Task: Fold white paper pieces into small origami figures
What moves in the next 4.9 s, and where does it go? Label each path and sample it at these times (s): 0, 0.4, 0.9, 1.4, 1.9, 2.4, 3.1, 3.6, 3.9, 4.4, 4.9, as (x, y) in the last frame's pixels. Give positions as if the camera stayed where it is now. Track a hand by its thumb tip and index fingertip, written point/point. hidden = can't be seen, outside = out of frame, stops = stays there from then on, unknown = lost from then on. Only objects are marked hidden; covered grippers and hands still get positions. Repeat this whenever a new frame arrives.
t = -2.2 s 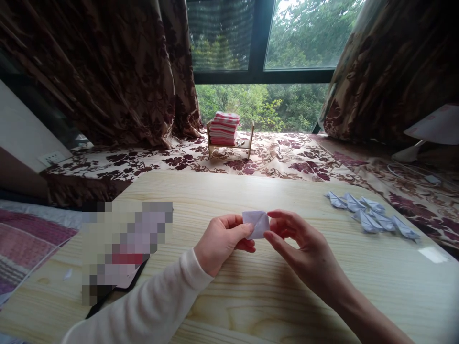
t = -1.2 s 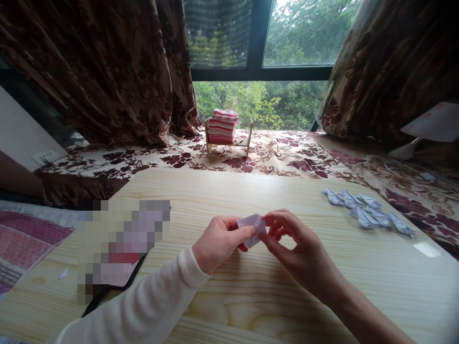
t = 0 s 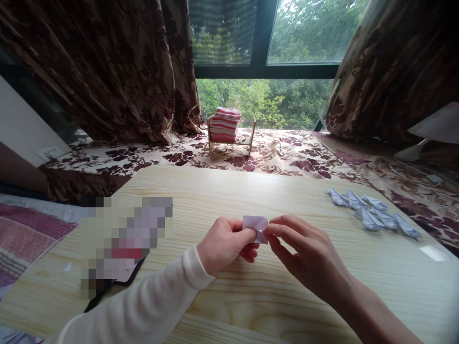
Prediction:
white folded origami paper: (255, 228) (254, 225) (253, 225) (251, 228) (253, 224) (254, 228) (255, 229) (261, 239) (263, 243) (250, 223) (251, 226)
left hand: (257, 236)/(263, 242) (263, 229)/(265, 238) (265, 228)/(265, 236) (262, 227)/(263, 237) (260, 223)/(265, 233) (259, 228)/(257, 240) (267, 226)/(263, 229) (270, 238)/(268, 242) (271, 241)/(269, 251) (258, 217)/(260, 223) (260, 221)/(262, 225)
right hand: (273, 238)/(263, 237) (274, 236)/(260, 236) (275, 236)/(258, 234) (274, 237)/(258, 236) (268, 230)/(267, 238) (269, 228)/(268, 239) (273, 225)/(269, 232) (268, 229)/(269, 239) (267, 231)/(270, 247) (268, 232)/(267, 217) (269, 236)/(260, 228)

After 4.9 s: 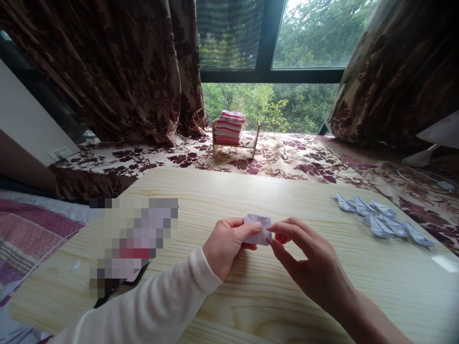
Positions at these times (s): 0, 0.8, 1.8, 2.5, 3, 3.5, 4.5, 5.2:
white folded origami paper: (257, 229) (262, 233) (263, 238) stops
left hand: (267, 225)/(269, 228) (273, 229)/(275, 232) (275, 239)/(278, 243) (273, 237)/(274, 240) (268, 230)/(268, 242) stops
right hand: (276, 240)/(267, 232) (275, 233)/(273, 237) (274, 231)/(274, 240) (276, 228)/(275, 241) (275, 229)/(274, 235) (277, 234)/(270, 234) (272, 231)/(270, 237) (272, 230)/(269, 235)

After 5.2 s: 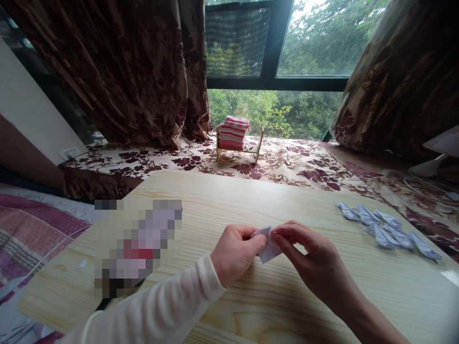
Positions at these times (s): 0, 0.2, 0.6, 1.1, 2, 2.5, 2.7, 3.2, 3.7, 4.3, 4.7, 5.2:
white folded origami paper: (267, 244) (267, 245) (272, 250) (270, 249) (268, 245) (271, 250) (271, 250) (274, 251) (264, 236) (262, 243) (268, 238) (258, 232)
left hand: (271, 239)/(272, 250) (272, 240)/(272, 250) (275, 246)/(274, 259) (281, 245)/(284, 259) (281, 243)/(278, 253) (285, 246)/(277, 258) (282, 248)/(278, 258) (287, 249)/(284, 259) (275, 233)/(271, 241) (272, 231)/(267, 238) stops
right hand: (275, 236)/(272, 241) (274, 238)/(272, 241) (275, 240)/(278, 240) (275, 236)/(275, 243) (272, 233)/(273, 247) (272, 235)/(275, 251) (276, 229)/(285, 254) (281, 226)/(289, 252) (279, 224)/(285, 250) (272, 236)/(273, 252) (273, 235)/(274, 251) (269, 237)/(267, 221)

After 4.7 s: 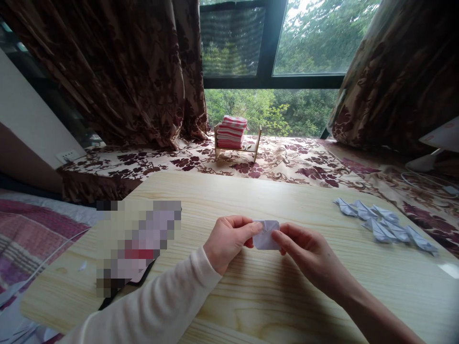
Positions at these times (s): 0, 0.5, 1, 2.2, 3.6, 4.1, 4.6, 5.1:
white folded origami paper: (266, 235) (257, 229) (259, 234) (263, 241) (259, 234) (258, 233) (260, 234) (261, 227)
left hand: (267, 225)/(264, 233) (268, 226)/(266, 232) (272, 234)/(271, 240) (272, 247)/(274, 250) (265, 240)/(265, 245) (266, 234)/(267, 242) (268, 235)/(269, 250) (268, 229)/(270, 241)
right hand: (271, 231)/(273, 247) (268, 233)/(266, 218) (270, 234)/(267, 225) (270, 238)/(269, 244) (276, 243)/(267, 248) (278, 242)/(262, 241) (272, 238)/(272, 242) (276, 226)/(275, 241)

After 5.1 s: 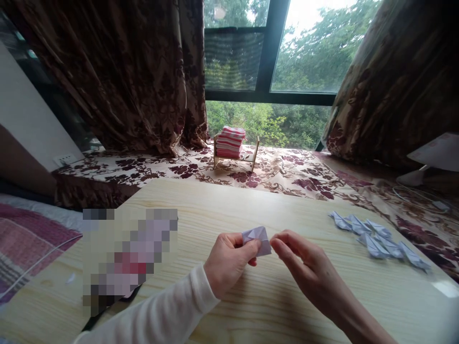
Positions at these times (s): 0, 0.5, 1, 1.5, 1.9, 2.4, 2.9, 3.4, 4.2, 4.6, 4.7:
white folded origami paper: (257, 242) (258, 256) (254, 241) (254, 241) (255, 242) (256, 242) (258, 243) (262, 244) (260, 248) stops
left hand: (264, 244)/(266, 256) (263, 255)/(258, 273) (263, 239)/(261, 244) (260, 235)/(260, 243) (259, 234)/(254, 245) (261, 235)/(257, 245) (257, 237)/(260, 247) (260, 240)/(264, 247) (262, 237)/(267, 245) (260, 235)/(264, 245) (261, 236)/(263, 245)
right hand: (272, 241)/(271, 256) (269, 252)/(271, 265) (266, 250)/(267, 236) (267, 251)/(264, 239) (268, 252)/(264, 235) (267, 252)/(265, 232) (271, 246)/(265, 238) (277, 244)/(271, 238) (270, 249)/(268, 237) (273, 246)/(266, 239) (273, 245)/(266, 240)

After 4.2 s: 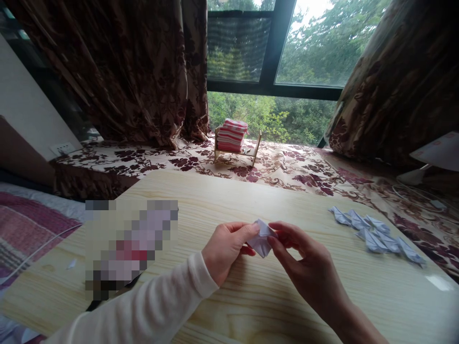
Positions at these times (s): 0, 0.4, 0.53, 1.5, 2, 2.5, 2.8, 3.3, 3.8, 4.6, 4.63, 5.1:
white folded origami paper: (261, 238) (261, 238) (261, 238) (268, 229) (268, 237) (261, 240) (265, 243) (268, 242) (267, 236) (263, 239) stops
left hand: (264, 227)/(268, 235) (262, 225)/(265, 236) (262, 226)/(264, 236) (273, 239)/(268, 246) (266, 244)/(264, 254) (262, 220)/(265, 241) (266, 231)/(268, 236) (257, 235)/(267, 224) (259, 230)/(260, 229) (257, 222)/(252, 220) (258, 222)/(252, 220) (262, 226)/(258, 227)
right hand: (271, 239)/(269, 228) (274, 237)/(267, 229) (274, 236)/(267, 230) (271, 235)/(273, 253) (276, 230)/(274, 248) (270, 238)/(263, 244) (270, 237)/(262, 239) (272, 233)/(263, 237) (270, 240)/(261, 237) stops

